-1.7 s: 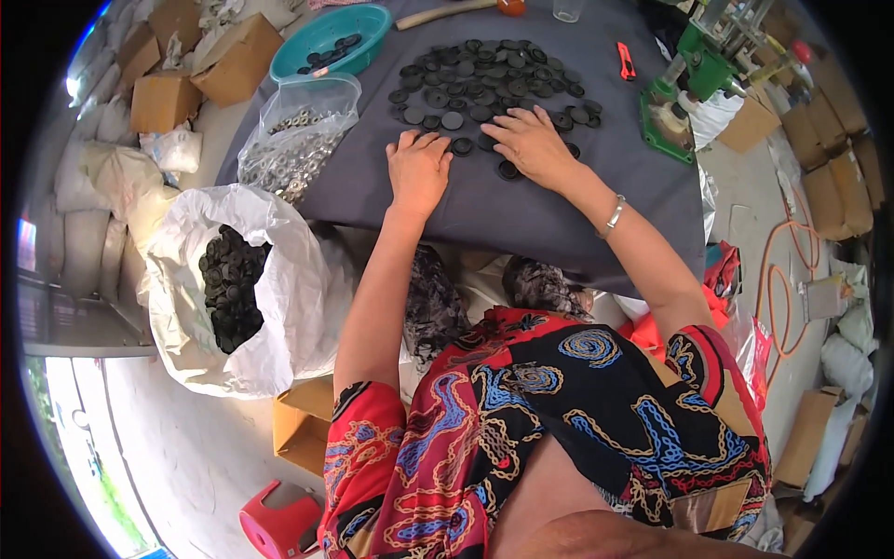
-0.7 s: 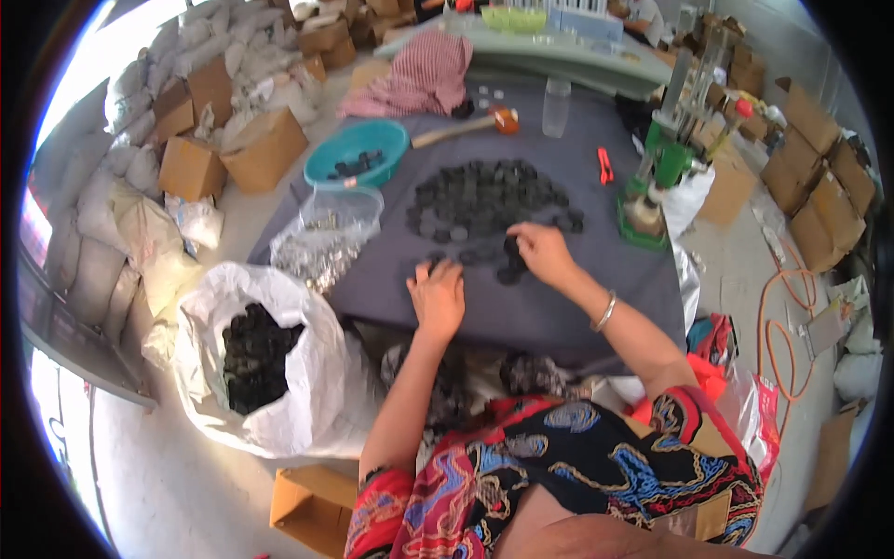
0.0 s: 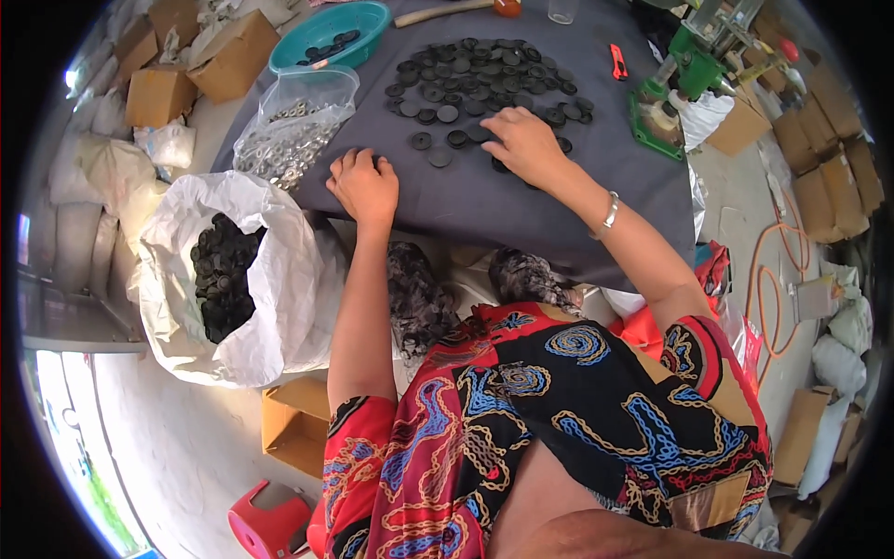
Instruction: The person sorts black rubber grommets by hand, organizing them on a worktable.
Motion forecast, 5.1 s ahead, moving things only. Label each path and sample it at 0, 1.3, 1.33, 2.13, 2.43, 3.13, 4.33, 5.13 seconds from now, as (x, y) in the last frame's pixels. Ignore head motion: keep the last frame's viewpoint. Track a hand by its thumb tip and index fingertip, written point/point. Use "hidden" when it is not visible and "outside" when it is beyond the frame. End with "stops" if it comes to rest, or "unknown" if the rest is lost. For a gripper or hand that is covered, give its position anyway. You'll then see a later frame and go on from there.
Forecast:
black rubber grommet: hidden hidden hidden hidden (399, 110) (391, 137) stops
right hand: (492, 143)/(490, 130) (460, 106)/(457, 101) (462, 104)/(459, 99) (417, 113)/(409, 94) (417, 111)/(409, 92) (402, 144)/(400, 130) (415, 80)/(403, 74) (424, 106)/(420, 97)

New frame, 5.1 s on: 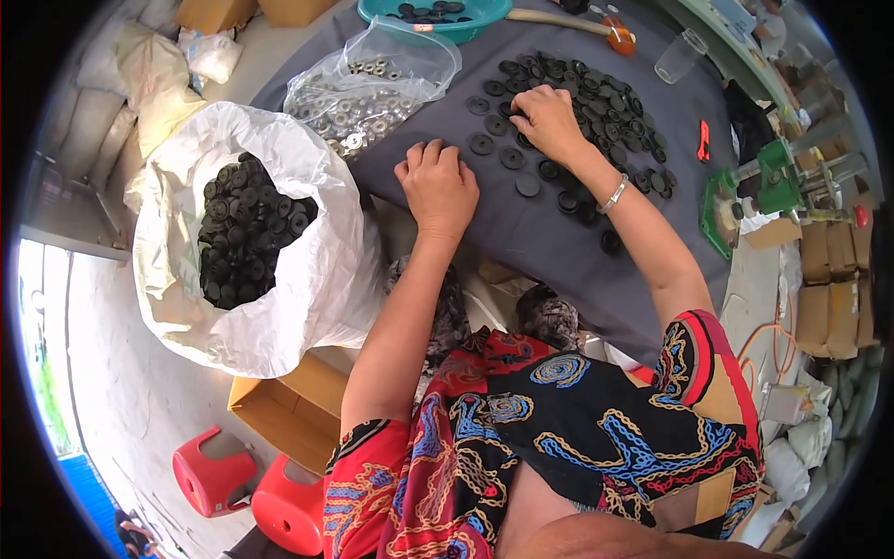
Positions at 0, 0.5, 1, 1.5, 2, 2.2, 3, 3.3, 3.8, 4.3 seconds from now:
pile of black rubber grommets: (584, 112) (584, 112) (584, 112) (589, 116) (587, 115) (584, 115) (584, 112) (546, 121) hidden hidden
left hand: (459, 163)/(456, 151) (460, 165)/(455, 153) (459, 164)/(453, 154) (459, 163)/(454, 152) (458, 163)/(454, 152) (456, 163)/(452, 153) (464, 163)/(460, 152) (453, 167)/(447, 162) (487, 158)/(475, 152) (486, 155)/(477, 151)
right hand: (516, 116)/(515, 106) (520, 83)/(505, 71) (547, 74)/(526, 61) (539, 134)/(519, 117) (557, 119)/(534, 98) (550, 121)/(528, 102) (549, 88)/(551, 84) (523, 86)/(525, 76) (558, 60)/(558, 51) (567, 72)/(565, 62)

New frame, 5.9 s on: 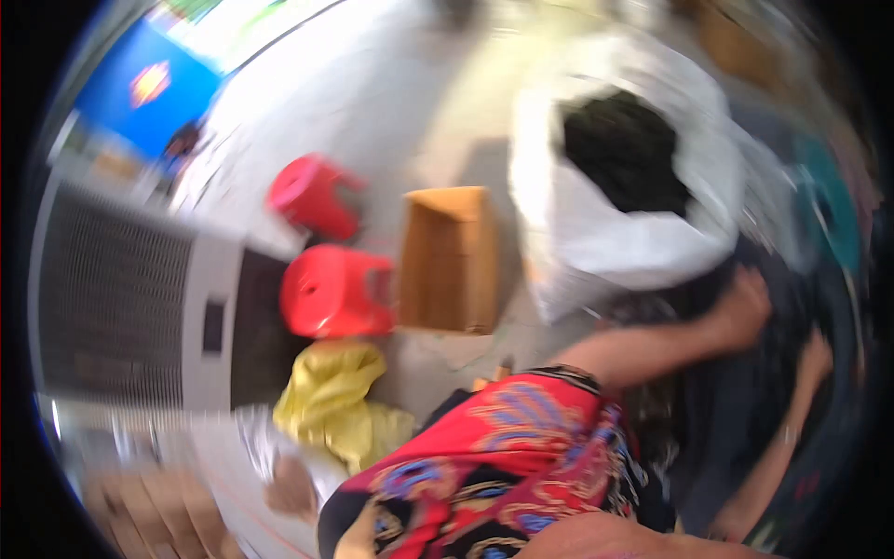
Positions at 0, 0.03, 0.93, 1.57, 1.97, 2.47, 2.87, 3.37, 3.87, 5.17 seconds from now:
left hand: (757, 319)/(755, 307) (751, 312)/(749, 300) (736, 293)/(740, 283) stops
right hand: (813, 341)/(815, 323) (809, 333)/(810, 316) (803, 316)/(803, 298) (813, 306)/(810, 295) (818, 289)/(821, 286) (826, 284)/(828, 282) (817, 299)/(823, 294) (815, 302)/(822, 299) (820, 278)/(823, 274) (810, 311)/(817, 305)

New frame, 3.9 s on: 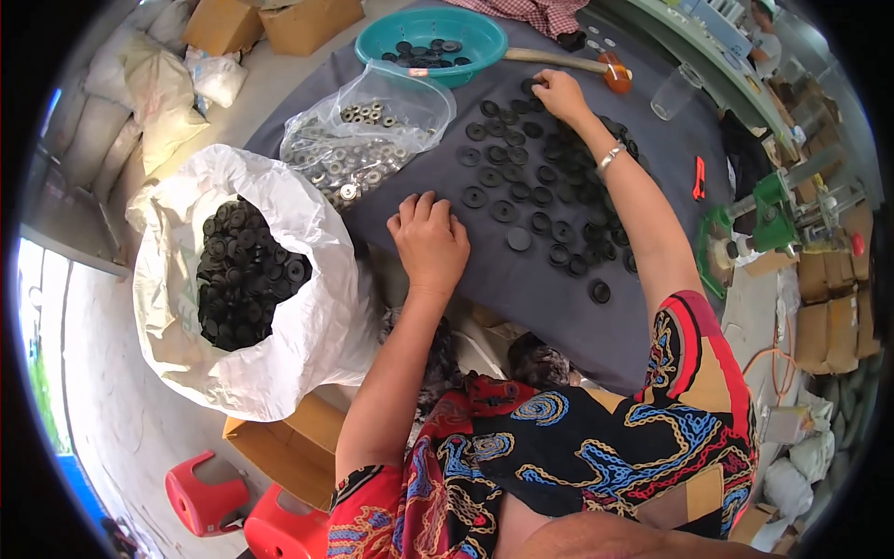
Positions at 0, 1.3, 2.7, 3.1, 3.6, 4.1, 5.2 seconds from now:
right hand: (532, 89)/(532, 82) (551, 121)/(554, 108) (602, 107)/(595, 97) (603, 105)/(598, 99) (588, 101)/(588, 95) (579, 87)/(580, 83) (522, 133)/(524, 108)

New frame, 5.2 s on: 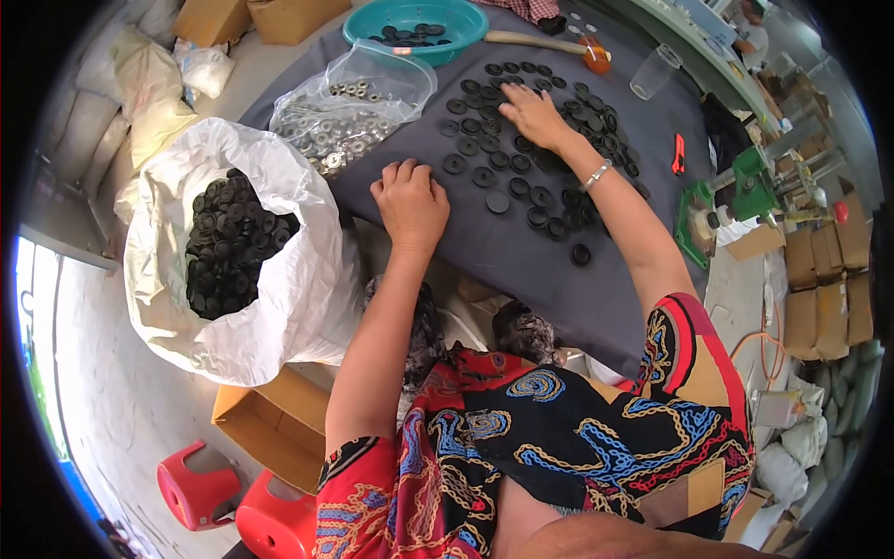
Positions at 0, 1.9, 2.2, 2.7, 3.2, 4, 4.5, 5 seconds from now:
black rubber grommet: (454, 164) (463, 187) (461, 195) stops
right hand: (501, 109)/(504, 86) (474, 192)/(462, 173) (484, 200)/(482, 178) (493, 205)/(493, 198) (543, 160)/(549, 157) (538, 190)/(534, 180) (553, 145)/(556, 142) (572, 185)/(570, 180)

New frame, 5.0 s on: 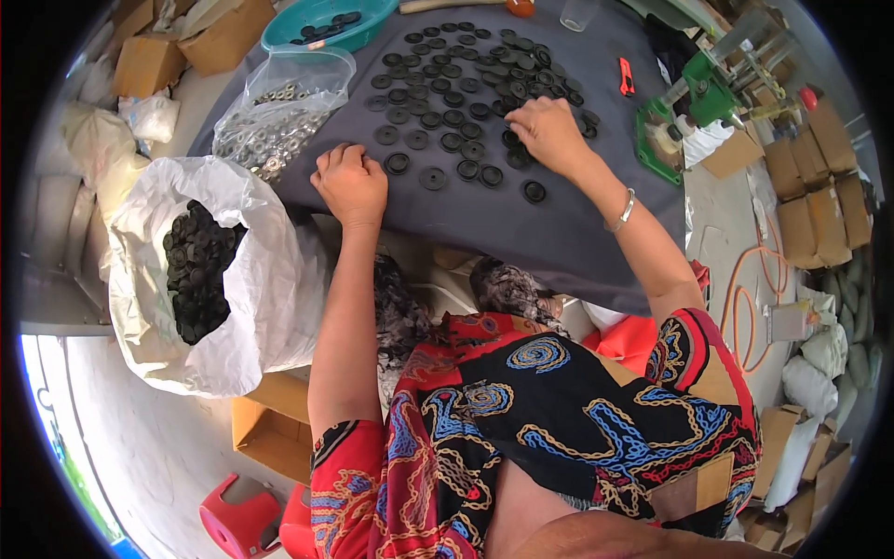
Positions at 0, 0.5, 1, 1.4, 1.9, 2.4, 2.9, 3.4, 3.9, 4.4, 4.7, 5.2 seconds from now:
right hand: (513, 128)/(510, 123) (513, 131)/(516, 124) (504, 119)/(504, 116) (512, 111)/(509, 97) (515, 109)/(509, 96) (555, 163)/(546, 144) (555, 141)/(538, 126) (570, 123)/(556, 111) (554, 126)/(556, 117) (575, 145)/(575, 131) (547, 157)/(554, 130) (529, 163)/(541, 131)

